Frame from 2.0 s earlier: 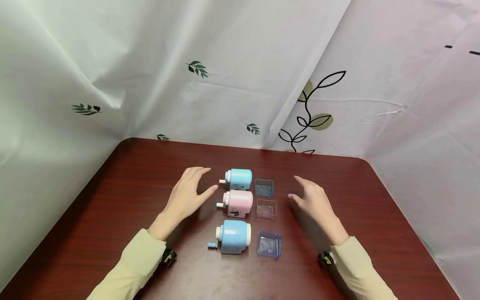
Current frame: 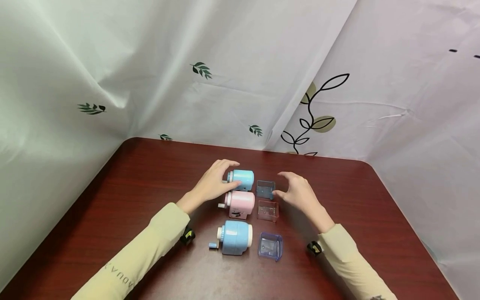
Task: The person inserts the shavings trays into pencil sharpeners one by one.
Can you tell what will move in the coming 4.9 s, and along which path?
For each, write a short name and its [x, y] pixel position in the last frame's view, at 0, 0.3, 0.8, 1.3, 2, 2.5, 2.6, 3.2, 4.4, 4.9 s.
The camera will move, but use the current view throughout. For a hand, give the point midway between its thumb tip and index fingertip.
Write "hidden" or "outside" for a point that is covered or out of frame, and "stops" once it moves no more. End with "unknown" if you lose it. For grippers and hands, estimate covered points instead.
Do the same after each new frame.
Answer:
left hand: [236, 174] [238, 174] [241, 175] [240, 177] [243, 180] stops

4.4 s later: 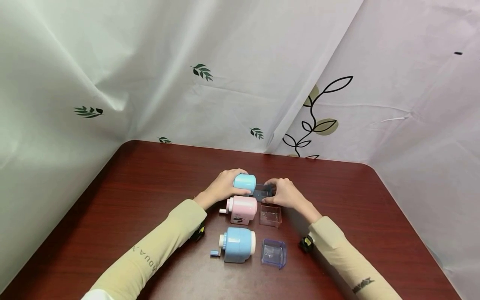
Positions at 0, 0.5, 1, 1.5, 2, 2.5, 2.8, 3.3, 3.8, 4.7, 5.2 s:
right hand: [261, 195] [258, 195] [256, 194] [254, 193] [253, 192] [252, 192] [250, 192] stops

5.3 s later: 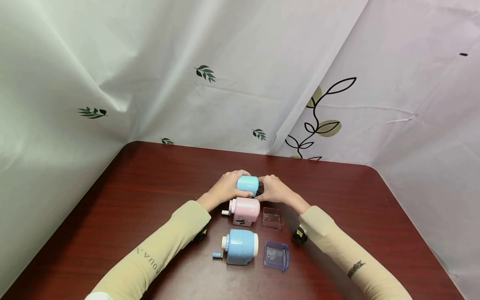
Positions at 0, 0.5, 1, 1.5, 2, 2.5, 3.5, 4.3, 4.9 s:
right hand: [250, 195] [250, 194] [249, 193] [248, 193] [248, 192] [248, 192] [251, 192] [255, 190] [261, 190]

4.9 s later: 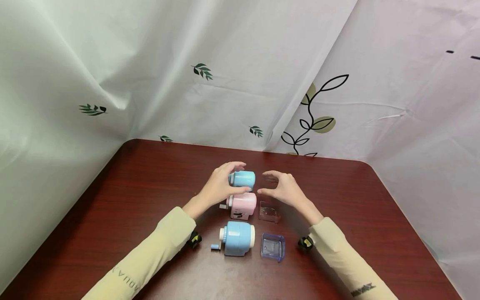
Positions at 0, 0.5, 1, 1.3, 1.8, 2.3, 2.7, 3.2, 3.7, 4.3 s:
left hand: [244, 178] [246, 183] [245, 192] [244, 196] [243, 202] stops
right hand: [257, 184] [261, 186] [268, 194] [267, 200] [268, 208] [269, 213] stops

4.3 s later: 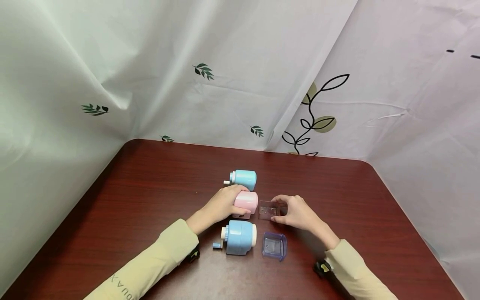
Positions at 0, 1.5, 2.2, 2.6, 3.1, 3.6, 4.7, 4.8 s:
clear pink shavings tray: [269, 210] [260, 211] stops
right hand: [269, 213] [260, 212] [256, 211] stops

